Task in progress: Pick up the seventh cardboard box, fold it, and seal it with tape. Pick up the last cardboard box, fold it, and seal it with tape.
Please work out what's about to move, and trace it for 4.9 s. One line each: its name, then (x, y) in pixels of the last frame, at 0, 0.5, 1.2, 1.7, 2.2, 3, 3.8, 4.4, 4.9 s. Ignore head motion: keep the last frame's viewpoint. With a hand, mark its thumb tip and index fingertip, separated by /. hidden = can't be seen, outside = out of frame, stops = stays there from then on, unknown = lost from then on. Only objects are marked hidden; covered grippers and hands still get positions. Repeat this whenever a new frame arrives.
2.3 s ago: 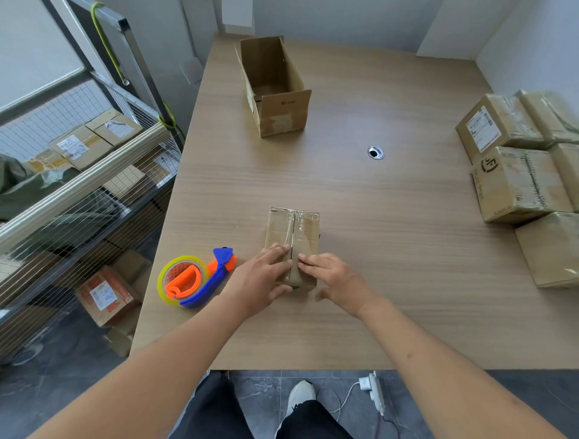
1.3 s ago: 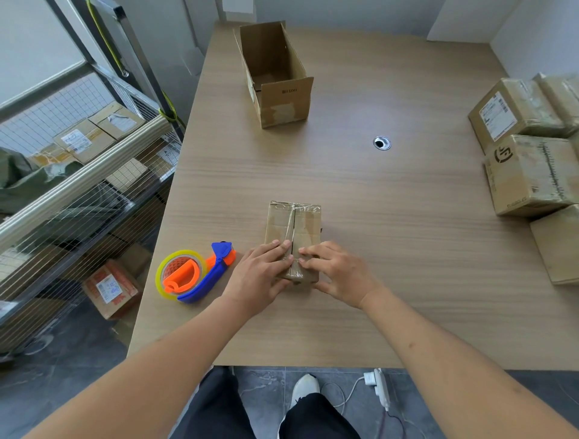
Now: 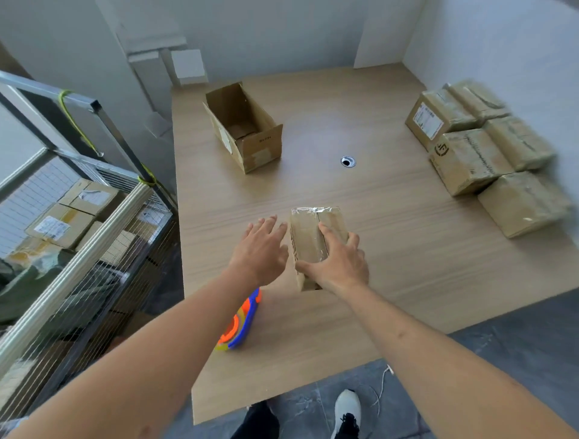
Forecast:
small taped cardboard box with COOLMAN print: (318, 246) (421, 213) (565, 223) (533, 209) (511, 210) (488, 214) stops
left hand: (284, 243)/(282, 219) (387, 201)/(381, 169) (557, 206)/(532, 184) (519, 189)/(503, 178) (507, 198)/(489, 191) (487, 206)/(475, 200) outside/(544, 156) (482, 143)/(433, 136) (312, 150)/(290, 133)
right hand: (295, 264)/(323, 224) (402, 235)/(446, 184) outside (548, 218)/(565, 184) (529, 221)/(531, 191) (496, 217)/(508, 199) outside (510, 140)/(490, 122) (335, 157)/(335, 142)

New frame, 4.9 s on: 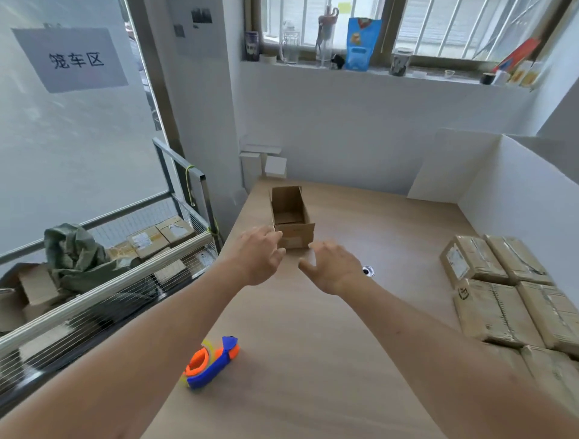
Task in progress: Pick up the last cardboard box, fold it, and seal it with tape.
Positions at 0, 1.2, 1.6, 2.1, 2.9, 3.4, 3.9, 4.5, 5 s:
brown cardboard box with white barcode label: (291, 218) (289, 219) (291, 247) (299, 294) (301, 301) (302, 303) (289, 312) (282, 326) (270, 342)
blue and orange tape dispenser with yellow roll: (210, 363) (210, 363) (210, 363) (210, 363) (210, 363) (210, 363) (210, 363) (206, 335) (253, 330)
left hand: (283, 247)/(279, 232) (258, 226)/(260, 219) (254, 252)/(269, 232) (267, 293)/(269, 293) (275, 313)/(280, 310) (282, 306)/(268, 289) (239, 329)/(231, 324) (215, 346)/(210, 307) (244, 343)/(272, 326)
right hand: (300, 257)/(312, 248) (277, 237)/(283, 235) (297, 262)/(299, 256) (335, 320)/(330, 294) (311, 302)/(318, 273) (310, 308)/(323, 304) (302, 321)/(311, 310) (295, 337)/(305, 322) (294, 350)/(292, 341)

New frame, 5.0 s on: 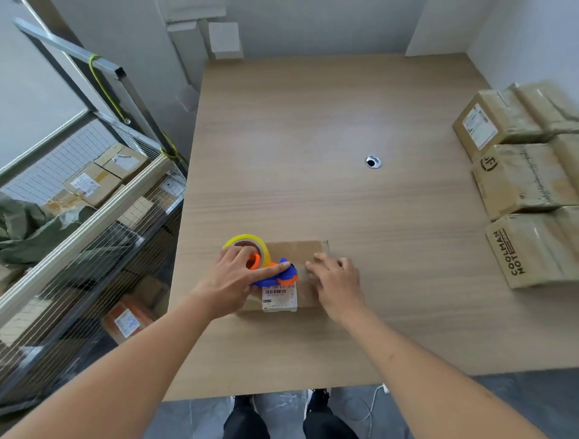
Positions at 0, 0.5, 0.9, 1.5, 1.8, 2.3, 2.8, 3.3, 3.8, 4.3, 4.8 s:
brown cardboard box with white barcode label: (285, 274) (288, 274) (288, 274) (288, 274) (288, 274) (288, 274) (288, 274) (288, 274) (288, 274) (284, 272) (271, 272)
blue and orange tape dispenser with yellow roll: (260, 264) (262, 267) (263, 268) (263, 271) (265, 275) (264, 275) (265, 276) (260, 275) (262, 274) (262, 275) (269, 282)
left hand: (254, 284)/(284, 259) (249, 287)/(286, 265) (249, 288)/(287, 265) (252, 291)/(286, 267) (252, 296)/(290, 273) (252, 300)/(287, 271) (252, 302)/(283, 270) (249, 300)/(278, 268) (256, 297)/(281, 267) (255, 299)/(282, 267) (266, 280)/(291, 260)
right hand: (314, 275)/(309, 266) (297, 277)/(296, 274) (299, 278)/(294, 276) (301, 273)/(296, 276) (303, 271)/(297, 275) (295, 275)/(296, 262) (306, 278)/(300, 274) (344, 282)/(344, 284) (334, 267)/(339, 277) (339, 264)/(338, 253) (314, 270)/(319, 247)

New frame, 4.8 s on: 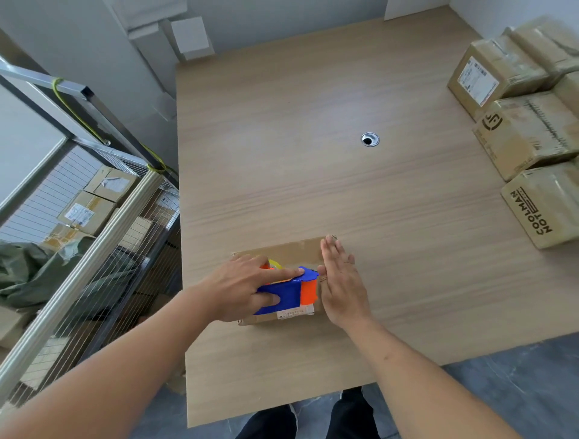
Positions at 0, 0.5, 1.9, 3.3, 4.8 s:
brown cardboard box with white barcode label: (282, 278) (279, 280) (321, 268) (303, 257) (303, 257)
blue and orange tape dispenser with yellow roll: (282, 290) (187, 299) (241, 320) (238, 333) (232, 321)
left hand: (279, 288)/(301, 262) (188, 297)/(212, 278) (247, 297)/(263, 282) (230, 340)/(254, 299) (231, 317)/(258, 295)
right hand: (327, 266)/(328, 241) (323, 265)/(326, 241) (272, 290)/(300, 238) (273, 306)/(273, 307) (351, 299)/(348, 297)

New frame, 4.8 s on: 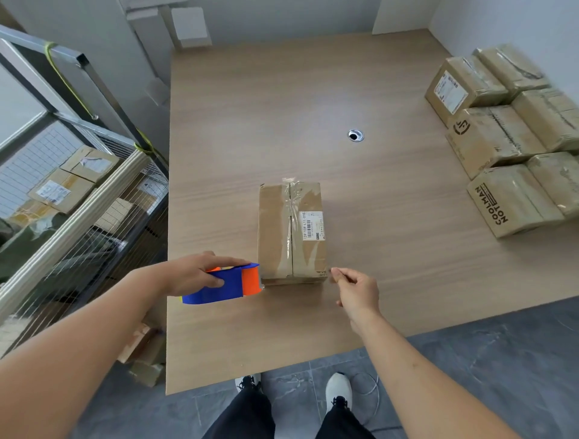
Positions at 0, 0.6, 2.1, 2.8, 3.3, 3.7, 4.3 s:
brown cardboard box with white barcode label: (292, 232) (300, 229) (277, 239) (276, 236) (257, 237) stops
blue and orange tape dispenser with yellow roll: (222, 283) (252, 290) (220, 269) (199, 263) (209, 274) (230, 292) (196, 303)
left hand: (220, 280)/(248, 260) (249, 286)/(272, 261) (216, 265)/(229, 239) (193, 260)/(208, 234) (195, 279)/(221, 246) (219, 291)/(241, 260) (192, 298)/(216, 275)
right hand: (335, 271)/(332, 270) (299, 264)/(307, 236) (294, 286)/(288, 247) (251, 289)/(254, 238) (245, 254)/(238, 252) (265, 266)/(260, 266) (305, 263)/(304, 267)

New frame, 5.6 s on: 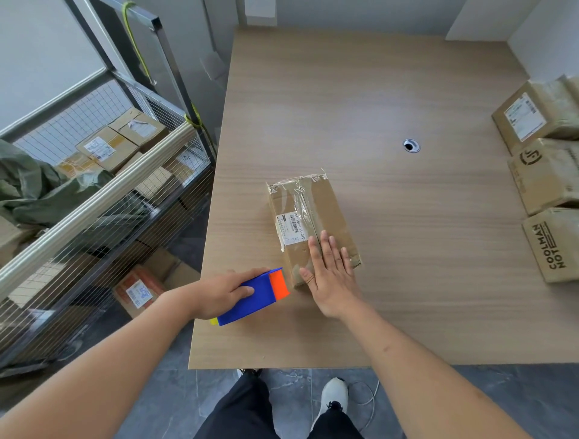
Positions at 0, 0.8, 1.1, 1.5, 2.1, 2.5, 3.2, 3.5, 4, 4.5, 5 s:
brown cardboard box with white barcode label: (313, 231) (313, 230) (312, 230) (311, 228) (310, 236) (319, 249) (322, 250) (323, 250) (336, 258) (347, 252) (369, 255)
blue and orange tape dispenser with yellow roll: (251, 297) (237, 289) (244, 270) (253, 264) (246, 273) stops
left hand: (250, 285)/(268, 266) (242, 278)/(252, 257) (263, 279)/(265, 250) (272, 281)/(267, 251) (274, 271)/(281, 256) (311, 310)/(308, 275) (302, 313)/(309, 269) (292, 316)/(308, 274) (345, 312)/(341, 274) (332, 298)/(344, 268) (359, 314)/(348, 276)
right hand: (305, 266)/(315, 236) (304, 265)/(314, 236) (290, 271)/(314, 235) (288, 269)/(314, 236) (281, 311)/(314, 241) (317, 306)/(322, 258) (347, 307)/(324, 270) (351, 303)/(328, 271) (355, 317)/(348, 271) (356, 316)/(353, 286) (371, 313)/(358, 290)

